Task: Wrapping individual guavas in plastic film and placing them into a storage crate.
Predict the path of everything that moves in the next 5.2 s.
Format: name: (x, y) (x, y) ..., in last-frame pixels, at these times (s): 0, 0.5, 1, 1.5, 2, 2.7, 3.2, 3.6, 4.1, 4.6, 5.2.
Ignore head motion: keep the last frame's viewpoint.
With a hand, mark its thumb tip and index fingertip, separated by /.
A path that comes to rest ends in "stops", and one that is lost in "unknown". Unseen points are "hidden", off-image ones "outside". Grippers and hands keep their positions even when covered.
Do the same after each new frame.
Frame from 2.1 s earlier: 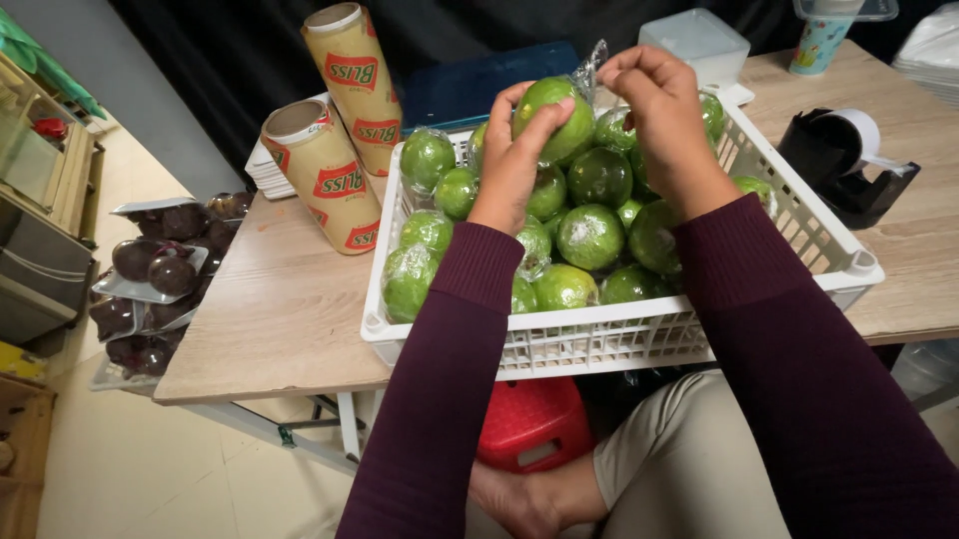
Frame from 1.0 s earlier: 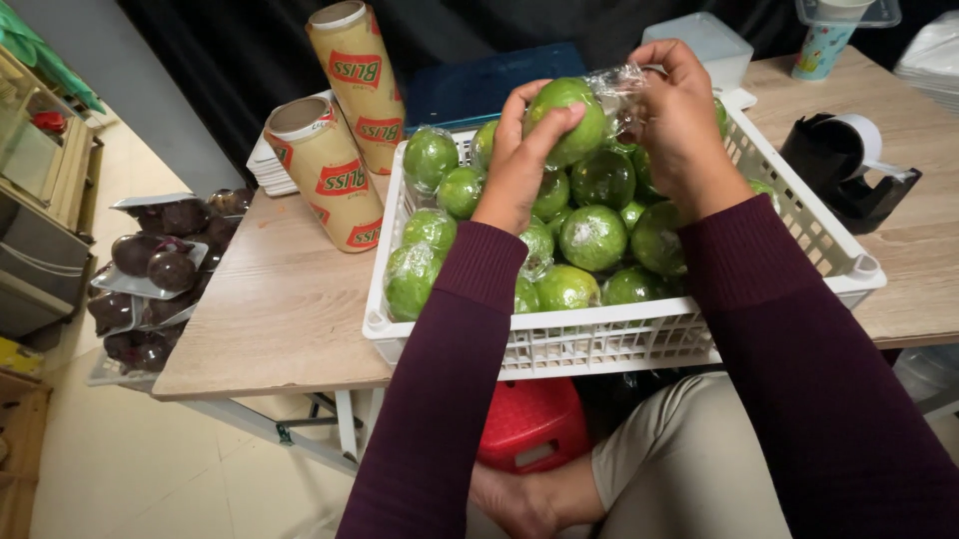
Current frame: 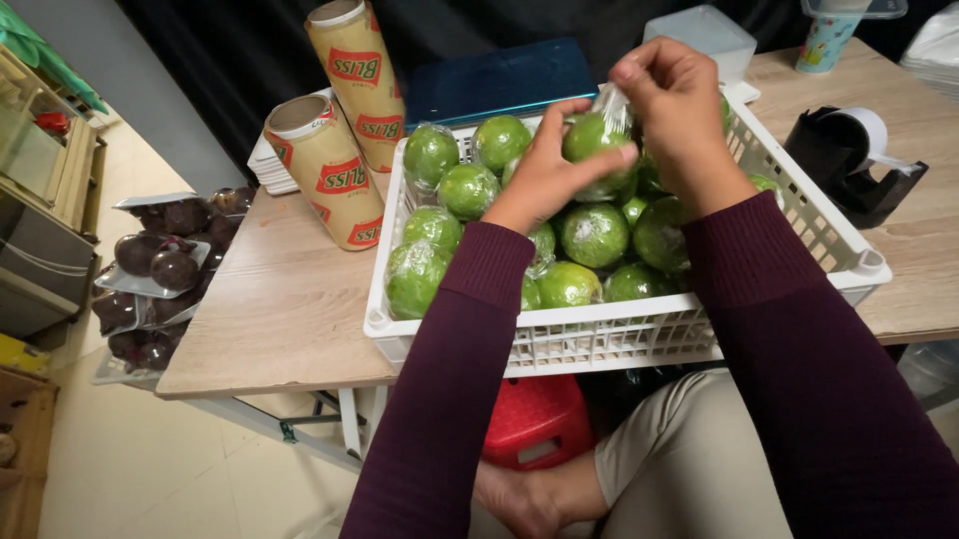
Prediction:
green guava in clear plastic film: (599, 148) (600, 171) (615, 192) (596, 187) (562, 140) (590, 118) (602, 108) (601, 111) (591, 112) (593, 117) (577, 138)
left hand: (630, 157)/(588, 97) (598, 108)/(618, 103) (605, 129)/(628, 143) (604, 134)/(614, 131) (535, 90)/(528, 107) (487, 72)/(480, 58) (538, 73)/(551, 69) (572, 95)/(567, 68) (507, 76)/(505, 74) (555, 85)/(561, 78) (546, 77)/(552, 74)
right hand: (619, 62)/(627, 74) (600, 78)/(607, 87) (591, 105)/(593, 109) (587, 105)/(589, 112) (545, 173)/(558, 100) (606, 112)/(583, 78) (641, 85)/(590, 60) (645, 80)/(598, 67) (620, 88)/(586, 80) (610, 110)/(590, 73) (600, 127)/(584, 85)

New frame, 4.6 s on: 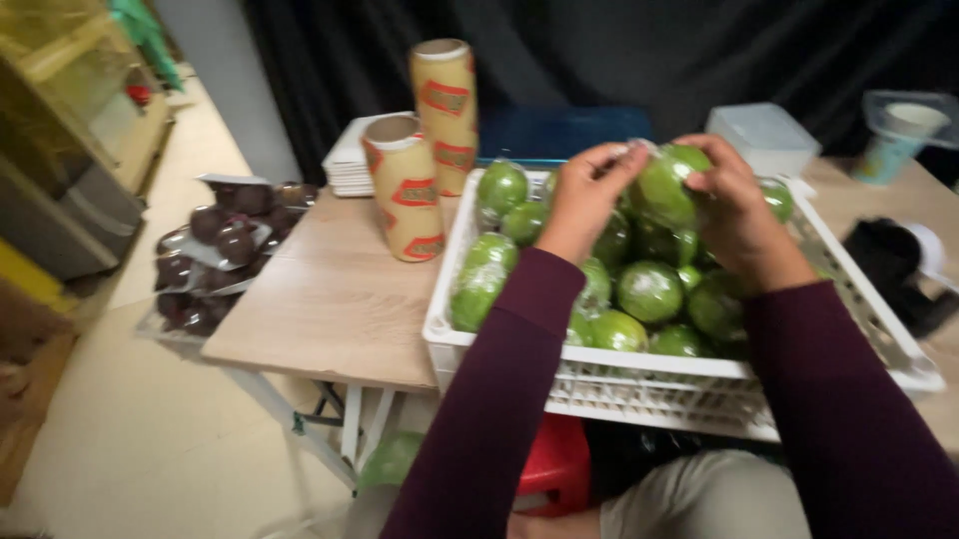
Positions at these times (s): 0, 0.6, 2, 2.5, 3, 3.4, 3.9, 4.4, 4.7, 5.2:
green guava in clear plastic film: (674, 184) (656, 199) (664, 208) (653, 206) (639, 225) (661, 199) (665, 189) (660, 225) (665, 230) (667, 244)
left hand: (646, 150)/(650, 145) (639, 141)/(643, 140) (666, 154)/(655, 170) (653, 160)/(652, 164) (651, 166)/(646, 162) (658, 149)/(661, 166) (687, 220)/(658, 153) (674, 161)/(676, 164) (684, 180)/(697, 190) (691, 208)/(705, 208)
right hand: (694, 181)/(678, 145) (680, 194)/(670, 155) (681, 163)/(682, 162) (680, 166)/(680, 163) (661, 190)/(653, 170) (685, 162)/(696, 159) (722, 169)/(715, 163) (687, 164)/(693, 161) (685, 163)/(698, 153) (673, 184)/(687, 155)

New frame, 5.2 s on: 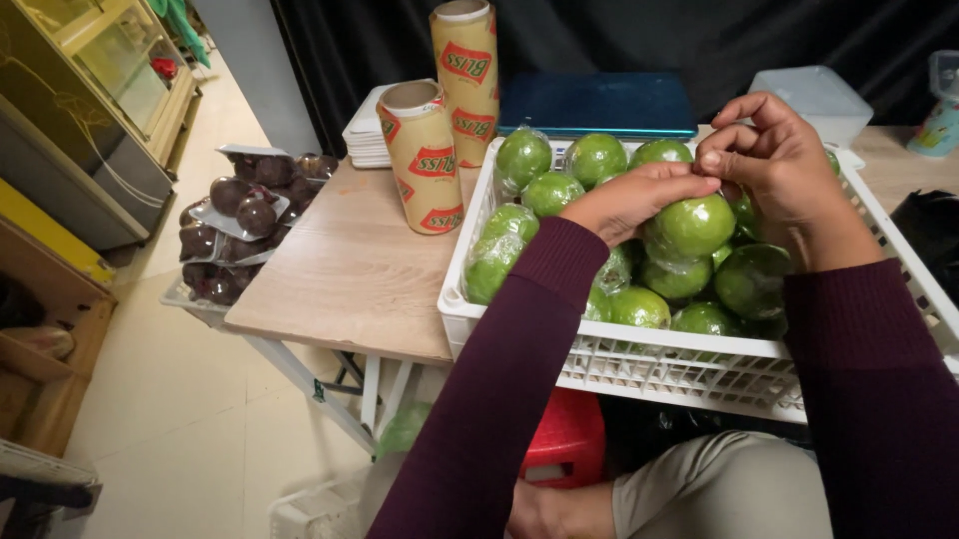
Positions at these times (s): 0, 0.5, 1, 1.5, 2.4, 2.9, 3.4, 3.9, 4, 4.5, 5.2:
green guava in clear plastic film: (692, 223) (667, 159) (696, 165) (661, 162) (738, 120) (728, 122) (720, 114) (668, 147) (666, 146) (649, 147) (647, 148)
left hand: (721, 184)/(737, 184) (666, 121)/(676, 114) (685, 122)/(695, 112) (636, 123)/(635, 131) (682, 144)/(687, 136) (691, 133)/(674, 129) (669, 130)/(672, 120) (647, 110)/(670, 127) (648, 112)/(661, 124) (644, 118)/(642, 118) (637, 116)/(636, 124)
right hand: (702, 157)/(719, 126) (654, 192)/(683, 126) (708, 167)/(692, 122) (640, 198)/(669, 116) (761, 104)/(752, 100) (755, 113)/(744, 97) (696, 146)/(755, 85) (652, 184)/(687, 115) (655, 183)/(687, 115) (697, 144)/(695, 146) (698, 147)/(698, 131)

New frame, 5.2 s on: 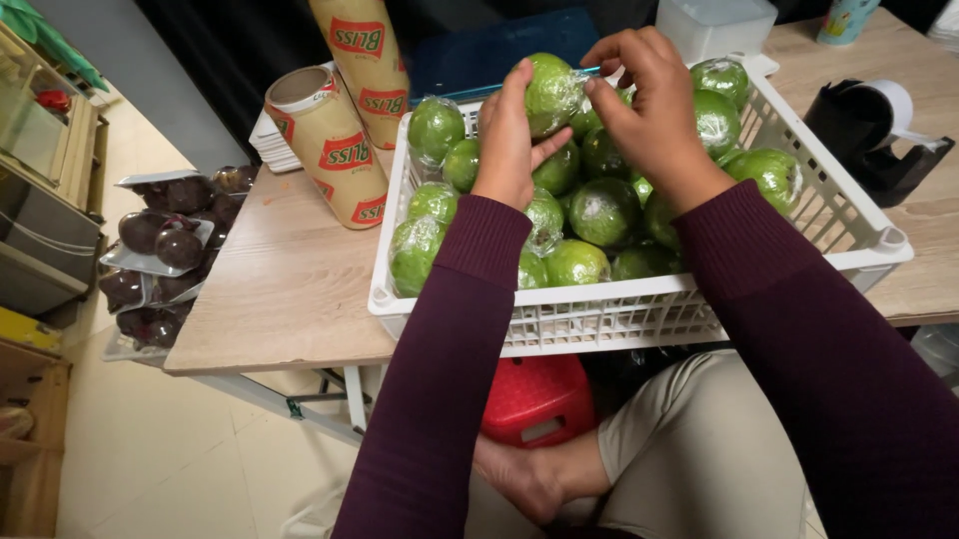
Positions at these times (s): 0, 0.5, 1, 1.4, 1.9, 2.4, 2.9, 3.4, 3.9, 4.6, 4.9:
green guava in clear plastic film: (544, 93) (548, 86) (554, 85) (539, 28) (535, 80) (536, 76) (532, 75) (523, 77) (512, 88) (517, 80) (519, 82)
left hand: (522, 61)/(531, 69) (522, 58)/(532, 61) (526, 57)/(536, 62) (503, 17)/(518, 21) (502, 46)/(516, 71) (513, 50)/(516, 77) (502, 52)/(505, 77) (502, 55)/(495, 80) (493, 64)/(491, 90) (493, 59)/(495, 88) (502, 57)/(495, 82)
right hand: (595, 82)/(591, 64) (612, 58)/(618, 54) (617, 53)/(622, 51) (646, 7)/outside (609, 45)/(605, 50) (596, 65)/(593, 66) (609, 49)/(617, 37) (631, 47)/(648, 16) (657, 25)/(663, 14) (595, 66)/(590, 59) (602, 73)/(595, 50)

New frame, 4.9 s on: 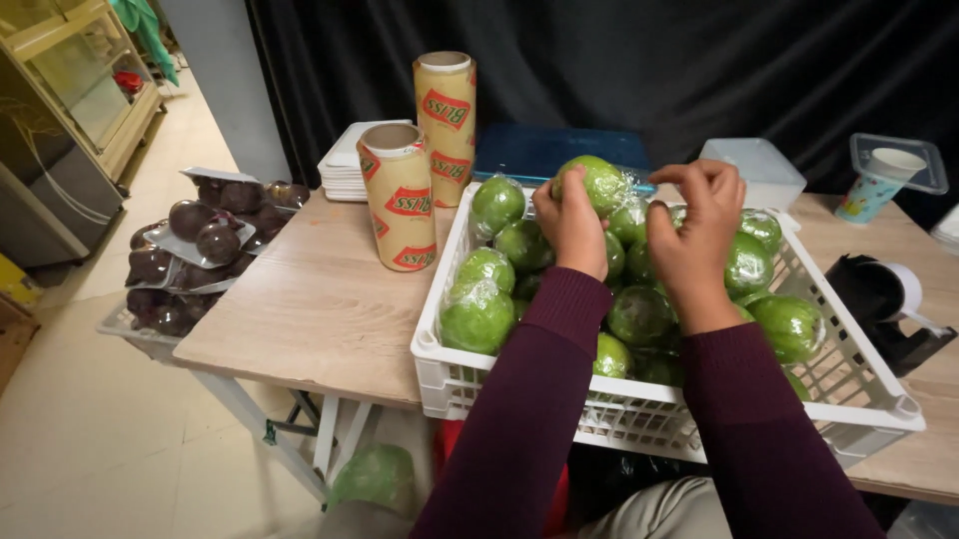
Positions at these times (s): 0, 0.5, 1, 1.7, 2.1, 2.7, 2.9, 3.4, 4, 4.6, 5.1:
green guava in clear plastic film: (590, 187) (584, 187) (594, 178) (584, 181) (590, 182) (592, 178) (595, 176) (607, 179) (638, 179) (686, 188) (668, 176)
left hand: (581, 164)/(564, 180) (570, 168)/(557, 184) (581, 162)/(566, 169) (573, 161)/(558, 175) (579, 162)/(563, 174) (583, 160)/(561, 172) (589, 159)/(566, 165) (567, 159)/(591, 168) (630, 159)/(619, 166) (697, 219)/(641, 153) (683, 183)/(644, 155)
right hand: (666, 199)/(666, 181) (668, 187)/(681, 181) (696, 180)/(697, 195) (658, 199)/(643, 168) (648, 196)/(649, 192) (651, 186)/(661, 189) (669, 180)/(672, 187) (639, 192)/(682, 148) (675, 176)/(683, 168) (738, 184)/(739, 188) (732, 159)/(733, 170)

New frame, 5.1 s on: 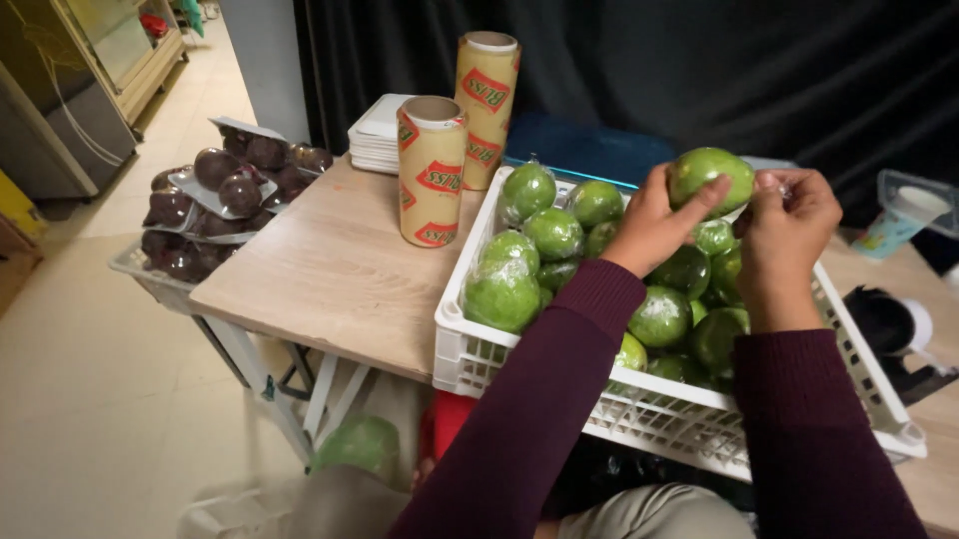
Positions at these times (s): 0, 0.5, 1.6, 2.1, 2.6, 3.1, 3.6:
green guava in clear plastic film: (710, 183) (695, 220) (705, 226) (699, 219) stops
left hand: (731, 188)/(689, 159) (669, 163)/(694, 226) (695, 175)/(712, 246) (690, 172)/(708, 238) (694, 171)/(715, 244) (685, 170)/(700, 229) (690, 173)/(709, 232)
right hand: (774, 175)/(774, 185) (748, 191)/(748, 203) (753, 192)/(756, 200) (748, 190)/(752, 202) (747, 197)/(751, 200) (747, 198)/(743, 199) (741, 200)/(755, 204)

